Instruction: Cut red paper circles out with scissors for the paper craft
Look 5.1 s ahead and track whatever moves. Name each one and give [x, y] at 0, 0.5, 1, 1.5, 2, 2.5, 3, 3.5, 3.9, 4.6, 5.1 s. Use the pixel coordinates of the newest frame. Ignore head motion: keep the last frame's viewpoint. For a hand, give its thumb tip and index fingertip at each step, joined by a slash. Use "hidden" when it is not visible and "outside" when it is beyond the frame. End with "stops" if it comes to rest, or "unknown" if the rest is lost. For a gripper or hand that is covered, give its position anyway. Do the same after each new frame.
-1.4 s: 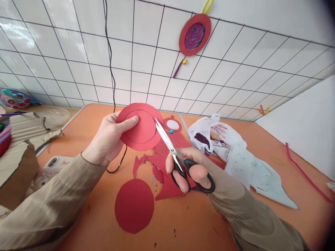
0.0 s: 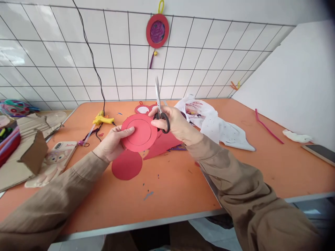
red paper circle with drawn inner ring: [139, 132] [124, 139] [124, 133] [124, 131] [129, 129] [131, 138] stops
black-handled scissors: [160, 109] [153, 124] [152, 136] [145, 143] [148, 147] [148, 146] [149, 142] [148, 141] [147, 142] stops
left hand: [136, 126]/[137, 127] [122, 135]/[121, 134] [122, 126]/[121, 125] [123, 124]/[123, 123] [124, 123]/[124, 123] [129, 130]/[129, 132] [127, 131]/[130, 131] [130, 132]/[133, 132] [130, 133]/[132, 136] stops
right hand: [152, 122]/[151, 117] [145, 132]/[147, 131] [160, 140]/[146, 148] [151, 147]/[141, 153] [154, 152]/[143, 160] [152, 150]/[143, 157] [152, 147]/[146, 156] [151, 144]/[148, 154] [150, 147]/[147, 155] stops

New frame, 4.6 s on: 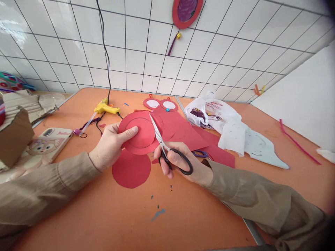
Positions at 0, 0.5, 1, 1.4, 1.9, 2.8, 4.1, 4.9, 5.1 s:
red paper circle with drawn inner ring: [139, 132] [140, 132] [140, 132] [140, 132] [138, 136] [139, 140] [142, 132] [137, 137] [136, 140]
black-handled scissors: [162, 144] [162, 143] [162, 144] [162, 144] [159, 148] [160, 147] [162, 147] [158, 150] [158, 150]
right hand: [167, 151]/[158, 159] [167, 150]/[158, 159] [168, 150]/[159, 160] [168, 151]/[158, 160] [164, 156]/[155, 163] [169, 157]/[157, 165] [167, 157]/[156, 161] [168, 165]/[153, 165] [168, 166]/[152, 165]

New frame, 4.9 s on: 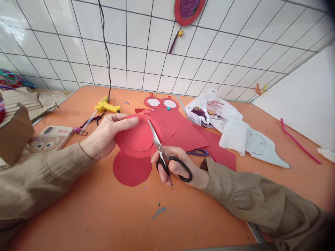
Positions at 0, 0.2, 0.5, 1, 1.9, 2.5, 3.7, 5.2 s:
red paper circle with drawn inner ring: [138, 135] [137, 138] [135, 142] [137, 144] [138, 144] [138, 143] [138, 140] [142, 132]
left hand: [142, 118]/[143, 124] [143, 121]/[143, 124] [142, 123]/[140, 128] [142, 126]/[139, 130] [143, 126]/[138, 131] [142, 125]/[141, 130] [141, 123]/[139, 127] [142, 125]/[142, 129]
right hand: [170, 163]/[154, 163] [170, 164]/[153, 164] [171, 164]/[153, 163] [173, 162]/[156, 164] [172, 160]/[158, 164] [171, 161]/[157, 164] [169, 162]/[157, 163] [169, 155]/[158, 158]

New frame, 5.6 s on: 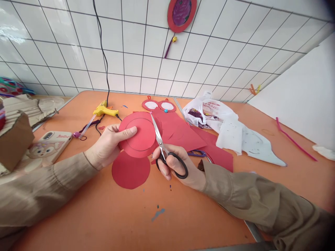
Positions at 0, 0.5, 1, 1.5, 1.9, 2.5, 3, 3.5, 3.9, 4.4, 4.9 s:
left hand: [138, 127]/[139, 131] [138, 125]/[139, 130] [136, 123]/[139, 128] [136, 122]/[137, 128] [136, 123]/[138, 128] [138, 126]/[141, 129] [138, 127]/[140, 130] [137, 126]/[139, 129] [136, 125]/[138, 129] [136, 122]/[138, 127] [135, 120]/[136, 126]

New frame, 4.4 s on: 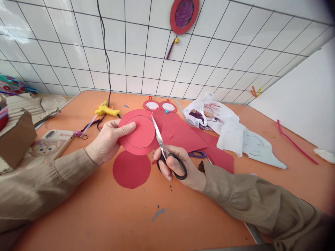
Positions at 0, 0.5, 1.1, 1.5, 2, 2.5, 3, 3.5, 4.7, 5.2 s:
red paper circle with drawn inner ring: [140, 132] [139, 131] [140, 128] [138, 128] [138, 130] [138, 130] [139, 129] [138, 129] [136, 125] [136, 125]
left hand: [138, 122]/[139, 127] [137, 120]/[138, 126] [140, 127]/[144, 127] [140, 130]/[142, 127] [142, 132]/[144, 129] [142, 132]/[143, 128] [142, 132]/[143, 128] [142, 132]/[143, 128] [138, 127]/[140, 123] [136, 125]/[138, 122]

